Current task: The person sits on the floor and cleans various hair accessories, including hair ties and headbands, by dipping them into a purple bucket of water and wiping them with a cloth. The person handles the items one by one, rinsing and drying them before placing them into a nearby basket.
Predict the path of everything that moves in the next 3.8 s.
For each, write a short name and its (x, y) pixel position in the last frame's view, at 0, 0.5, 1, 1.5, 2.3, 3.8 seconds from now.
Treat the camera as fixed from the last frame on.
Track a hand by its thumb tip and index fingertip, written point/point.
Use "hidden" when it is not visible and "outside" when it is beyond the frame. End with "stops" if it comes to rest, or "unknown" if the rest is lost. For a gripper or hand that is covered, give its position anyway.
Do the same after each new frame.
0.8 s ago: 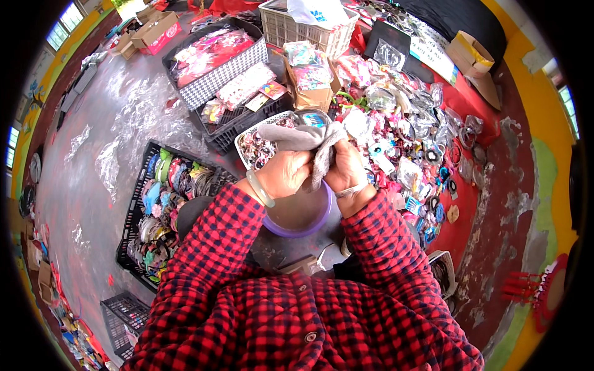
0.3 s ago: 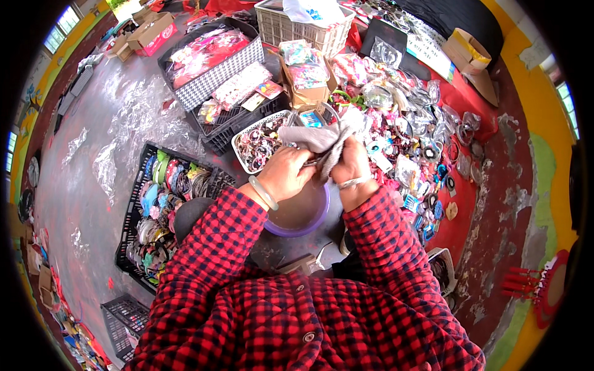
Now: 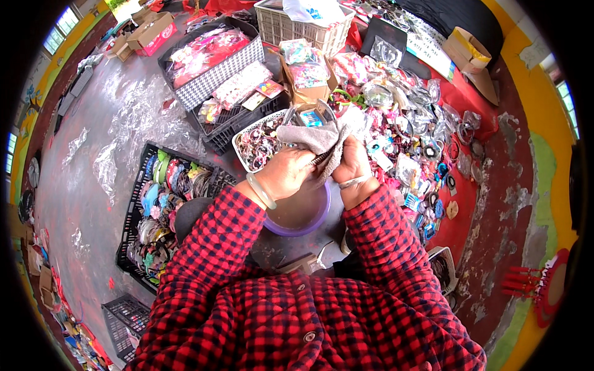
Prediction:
grey cloth: (322, 139) (340, 136) (345, 126) (327, 137) (300, 150) (299, 152)
thin grey headband: (314, 119) (331, 150) (284, 116) (317, 113) (281, 122) (282, 124)
left hand: (313, 167)/(316, 162) (320, 189)/(316, 184) (277, 129)/(291, 131) (304, 149)/(300, 154) (284, 131)/(295, 129) (281, 132)/(295, 133)
right hand: (339, 121)/(321, 122) (363, 117)/(350, 112) (366, 116)/(347, 105) (344, 119)/(335, 115) (297, 144)/(290, 144) (298, 151)/(287, 137)

